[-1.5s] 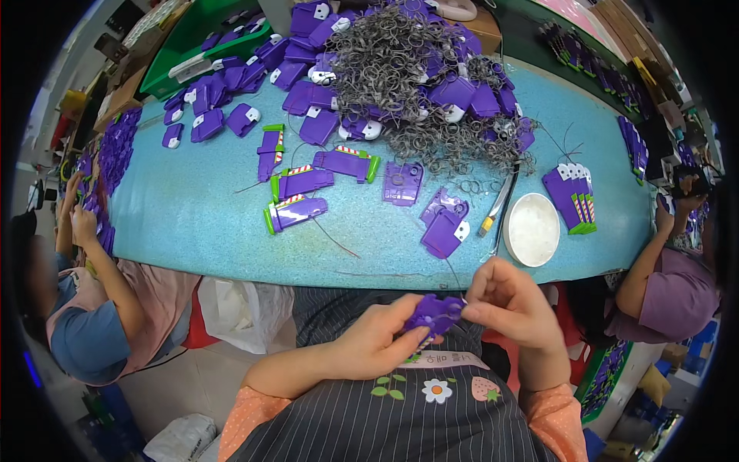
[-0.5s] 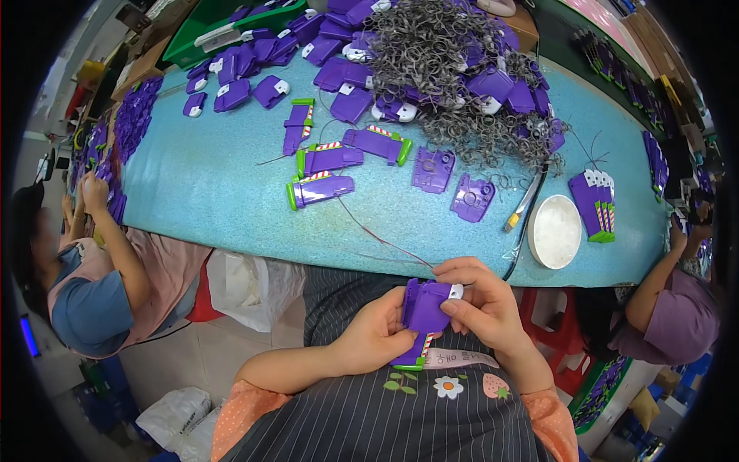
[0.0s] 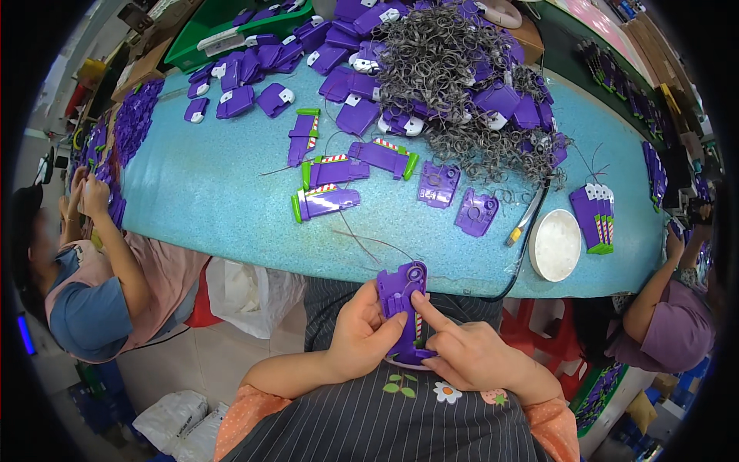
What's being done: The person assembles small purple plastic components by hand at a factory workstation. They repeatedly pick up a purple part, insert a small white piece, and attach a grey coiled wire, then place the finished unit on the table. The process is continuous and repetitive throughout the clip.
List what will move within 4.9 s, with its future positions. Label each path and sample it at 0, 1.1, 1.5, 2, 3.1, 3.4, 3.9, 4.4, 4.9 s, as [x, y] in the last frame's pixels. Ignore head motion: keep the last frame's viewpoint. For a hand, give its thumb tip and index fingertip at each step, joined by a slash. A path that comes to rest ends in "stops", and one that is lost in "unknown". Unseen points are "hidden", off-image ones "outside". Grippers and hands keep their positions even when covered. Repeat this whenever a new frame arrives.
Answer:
purple toy wing with green tip: [406, 340] [425, 344] [424, 348] [437, 314] [614, 235] [582, 227] [605, 242] stops
purple cover with white corner: [420, 356] [444, 300] [440, 311] [434, 279] [620, 202] [578, 200] [606, 213] stops
purple plastic hinge plate: hidden hidden hidden hidden hidden hidden hidden [390, 263] [262, 199]
purple cover with white corner: [275, 99] [275, 99] [275, 99] [275, 99] [275, 99] [287, 93] [391, 222] [425, 280] [436, 263]
left hand: [404, 316]/[407, 275] [437, 319]/[440, 304] [438, 329]/[442, 309] [429, 290]/[431, 273] [256, 119]/[278, 84] [264, 108]/[278, 82] [381, 235]/[390, 207] [374, 275]/[382, 246] [264, 213]/[270, 189]
right hand: [432, 361]/[444, 348] [455, 302]/[466, 266] [456, 302]/[457, 287] [453, 289]/[457, 281] [620, 224]/[622, 216] [586, 209]/[594, 209] [473, 287]/[514, 234] [415, 304]/[435, 248] [368, 224]/[362, 215]

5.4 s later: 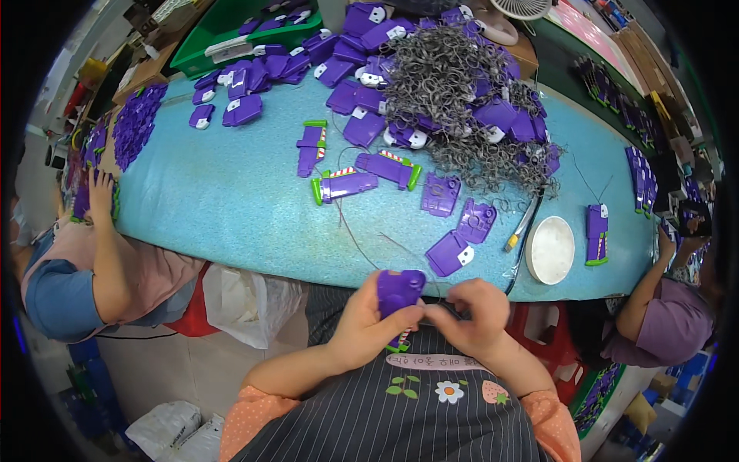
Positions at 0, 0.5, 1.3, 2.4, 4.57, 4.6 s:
purple toy wing with green tip: [398, 336] [397, 338] [413, 330] [417, 326] [401, 314] [399, 315]
purple plastic hinge plate: [400, 292] [403, 299] [413, 294] [421, 300] stops
left hand: [417, 310]/[411, 287] [401, 306]/[412, 292] [407, 310]/[419, 288] [418, 317]/[428, 294] [412, 316]/[418, 290] [413, 316]/[418, 290]
right hand: [447, 304]/[454, 291] [455, 251]/[440, 248] [442, 298]/[449, 293] [453, 293]/[463, 296] [439, 287]/[449, 291] [441, 288]/[450, 292]

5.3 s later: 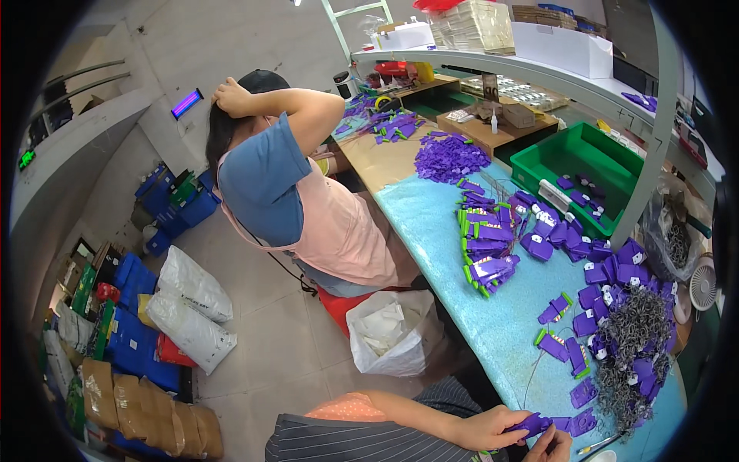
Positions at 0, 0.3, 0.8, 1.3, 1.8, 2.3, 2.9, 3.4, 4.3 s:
purple toy wing with green tip: [514, 432] [510, 439] [503, 451] [508, 447] [511, 444] [522, 435] [537, 416] [537, 429] hidden
purple plastic hinge plate: [535, 425] [534, 428] [527, 433] [530, 431] [532, 429] [535, 436] [551, 415] [552, 428] [553, 406]
left hand: [524, 436]/[538, 427] [526, 436]/[537, 428] [517, 439]/[530, 435] [521, 438]/[532, 435] [521, 436]/[532, 433] [520, 443]/[537, 431] [534, 424]/[549, 411] [541, 441]/[550, 429] [542, 417]/[556, 413]
right hand: [550, 428]/[553, 430] [558, 432]/[552, 437] [545, 439]/[547, 445] [541, 437]/[545, 443] [550, 435]/[551, 441] [542, 437]/[552, 438] [547, 422]/[553, 419] [541, 436]/[550, 426] [575, 416]/[578, 418]

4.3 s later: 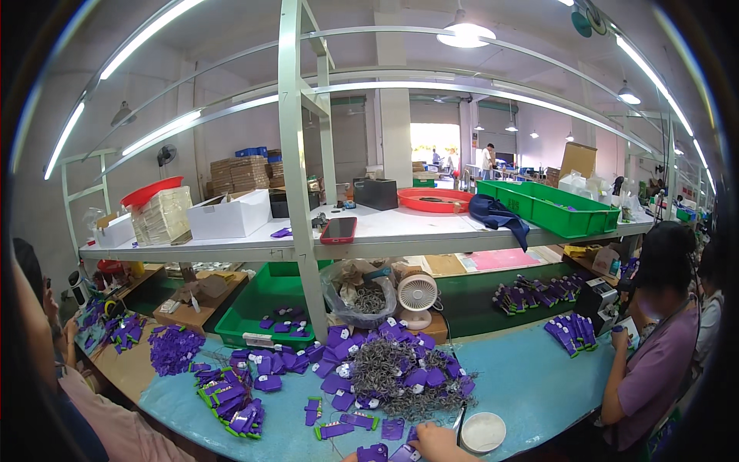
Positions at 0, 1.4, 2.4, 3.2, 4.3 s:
purple plastic hinge plate: [372, 454] hidden [400, 455] [408, 450] [418, 458]
grey coiled wire spring: hidden hidden [486, 435] [470, 427] hidden
left hand: outside/[380, 454] [380, 458]/[388, 446] [399, 459]/[406, 450] [407, 460]/[414, 448] outside/[421, 457]
right hand: [415, 438]/[421, 436] [411, 457]/[410, 457] [496, 430]/[499, 431] [480, 426]/[480, 430] [439, 451]/[437, 451]

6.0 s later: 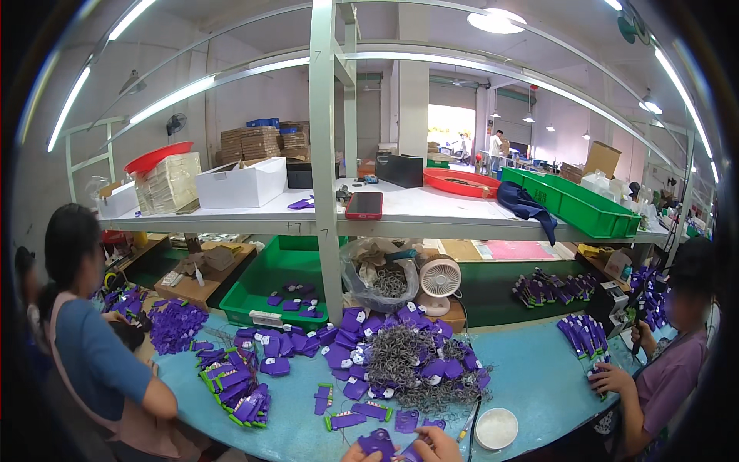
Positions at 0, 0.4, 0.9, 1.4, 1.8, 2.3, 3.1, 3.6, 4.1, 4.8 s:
purple plastic hinge plate: [376, 445] [385, 458] [392, 455] hidden hidden hidden hidden hidden hidden hidden
purple cover with white corner: [412, 453] [413, 448] [426, 439] [399, 453] [404, 451] [398, 455] [413, 450] [414, 451] [394, 451] [405, 450]
left hand: [385, 456]/[388, 444] outside/[404, 456] outside/[400, 453] outside/[405, 455] outside/[410, 450] outside/[402, 455] outside/[419, 448] [413, 456]/[419, 451] [397, 452]/[401, 449] [410, 451]/[412, 446]
right hand: [411, 446]/[417, 433] [409, 454]/[426, 434] [429, 449]/[428, 437] [405, 459]/[403, 445] [416, 452]/[415, 442] [410, 454]/[415, 451] [423, 448]/[429, 447] [419, 448]/[424, 444] outside [425, 454]/[423, 454]

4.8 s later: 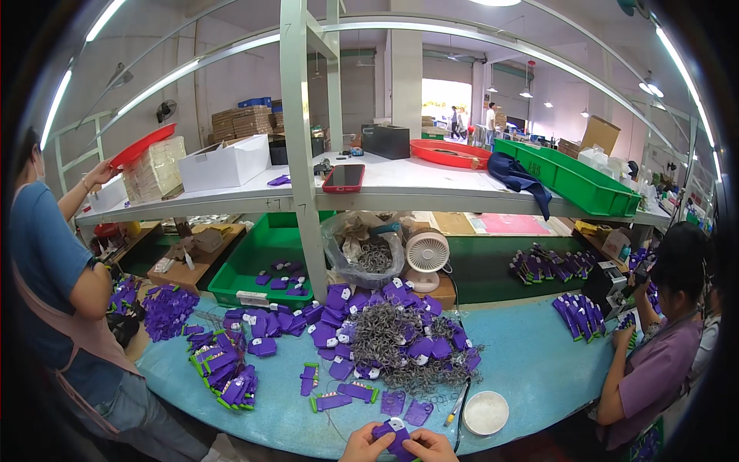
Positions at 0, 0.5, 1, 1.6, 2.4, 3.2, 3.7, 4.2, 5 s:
purple toy wing with green tip: [403, 453] [402, 450] [402, 443] [403, 435] [408, 440] hidden hidden hidden hidden
purple cover with white corner: [390, 434] [396, 436] [384, 427] [389, 412] [403, 427] [397, 436] [391, 431] [385, 426] [393, 431]
left hand: [395, 435]/[398, 430] [394, 442]/[396, 436] [384, 429]/[388, 423] [390, 418]/[389, 412] [403, 433]/[403, 420] [392, 443]/[401, 439] outside/[407, 455] [388, 432]/[390, 423] [391, 439]/[394, 434]
right hand: [410, 439]/[409, 439] [407, 437]/[410, 436] [404, 442]/[404, 436] [412, 439]/[412, 442] [427, 429]/[423, 416] [411, 448]/[409, 439] [418, 441]/[413, 434] [410, 454]/[411, 450] [413, 441]/[412, 443]

